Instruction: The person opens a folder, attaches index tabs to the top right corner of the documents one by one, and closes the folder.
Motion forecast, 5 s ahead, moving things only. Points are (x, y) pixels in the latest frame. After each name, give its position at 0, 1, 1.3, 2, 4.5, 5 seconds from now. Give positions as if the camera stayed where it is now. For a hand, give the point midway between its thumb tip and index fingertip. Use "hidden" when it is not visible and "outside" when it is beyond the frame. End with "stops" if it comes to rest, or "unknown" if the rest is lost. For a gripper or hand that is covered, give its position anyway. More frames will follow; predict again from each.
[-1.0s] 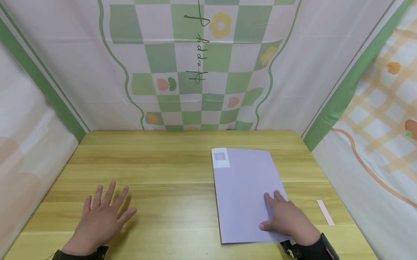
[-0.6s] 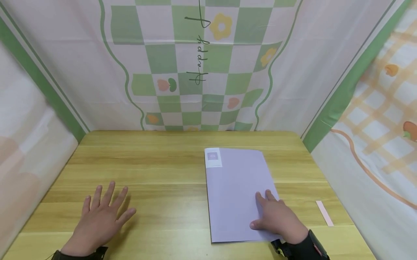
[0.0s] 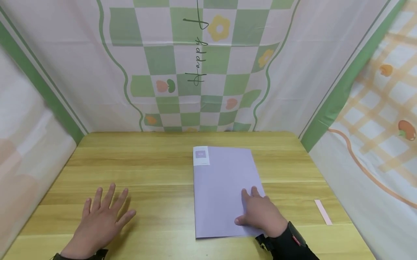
purple document folder: (227, 190) (201, 190) (194, 190) (189, 190) stops
right hand: (247, 208) (220, 206) (214, 206) (207, 206) unknown

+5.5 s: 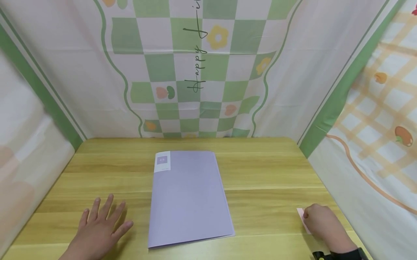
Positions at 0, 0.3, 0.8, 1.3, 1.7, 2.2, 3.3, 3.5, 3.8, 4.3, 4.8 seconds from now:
pad of pink index tabs: (304, 220) (294, 221) (280, 224) (266, 228) (261, 228) (264, 237) stops
left hand: (133, 214) (134, 215) (137, 216) (148, 218) (160, 219) (170, 231) (200, 231) (200, 228) (200, 229) (204, 216) (202, 215)
right hand: (313, 220) (306, 222) (292, 227) (278, 229) (271, 230) (283, 219) (230, 192) (225, 190) (226, 189) (224, 177) (224, 183)

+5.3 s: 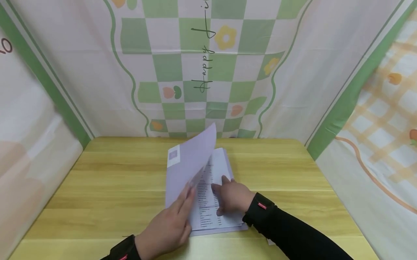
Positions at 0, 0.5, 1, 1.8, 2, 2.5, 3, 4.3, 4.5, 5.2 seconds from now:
purple document folder: (199, 188) (197, 186) (184, 183) (172, 185) (169, 185) (168, 185) (168, 186) (170, 184) stops
left hand: (197, 207) (169, 199) (140, 191) (126, 195) (137, 191) (173, 182) (187, 183) (190, 194) (190, 195) (197, 207)
right hand: (221, 201) (223, 200) (223, 199) (224, 199) (224, 199) (224, 200) (224, 200) (225, 199) (227, 196) (239, 188)

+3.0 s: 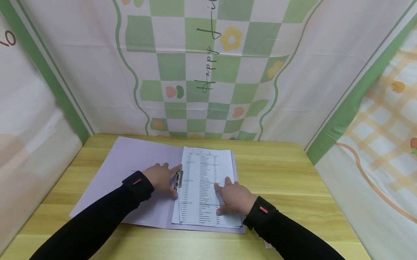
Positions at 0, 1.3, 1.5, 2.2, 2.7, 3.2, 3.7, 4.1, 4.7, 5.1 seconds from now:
pad of pink index tabs: (268, 245) (268, 245) (268, 245) (268, 245) (268, 245) (265, 228) (266, 229) (268, 223) (246, 201) (227, 208)
left hand: (186, 182) (189, 193) (189, 194) (195, 207) (198, 221) (201, 228) (208, 238) (214, 234) (221, 216) (231, 215)
right hand: (222, 201) (224, 200) (226, 197) (238, 190) (262, 214) (273, 232) (275, 231) (278, 228) (254, 203) (236, 210)

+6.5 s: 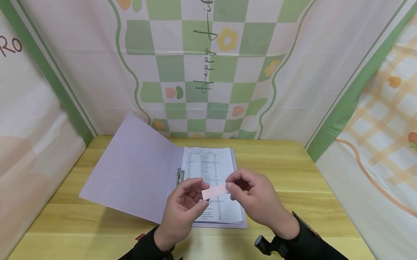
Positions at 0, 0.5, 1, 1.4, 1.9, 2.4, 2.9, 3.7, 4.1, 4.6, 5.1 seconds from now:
pad of pink index tabs: (215, 191) (212, 195) (215, 200) (217, 200) (220, 199) (219, 201) (219, 201) (218, 209) (218, 210) (221, 209) (229, 217)
single pink index tab: hidden hidden hidden hidden hidden hidden hidden (214, 199) (215, 198) (225, 185) (234, 174)
left hand: (212, 192) (211, 193) (214, 197) (220, 199) (221, 199) (222, 200) (219, 199) (216, 201) (216, 202) (223, 201) (248, 218)
right hand: (234, 187) (229, 193) (232, 193) (227, 207) (230, 204) (231, 202) (225, 208) (227, 205) (230, 202) (238, 188) (249, 173)

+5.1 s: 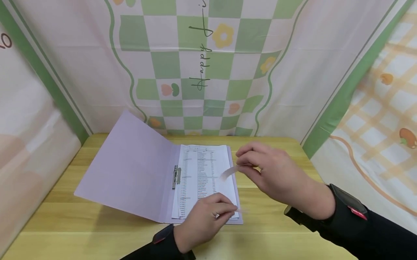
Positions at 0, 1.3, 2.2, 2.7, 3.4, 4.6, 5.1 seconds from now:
pad of pink index tabs: (225, 214) (269, 225) (265, 226) stops
single pink index tab: (230, 172) (241, 164) (243, 151) (236, 135) (231, 135) (228, 139) (224, 144)
left hand: (244, 215) (269, 239) (253, 205) (234, 139) (234, 136) (230, 139) (227, 143)
right hand: (245, 170) (258, 166) (260, 150) (254, 136) (244, 137) (239, 141) (234, 145)

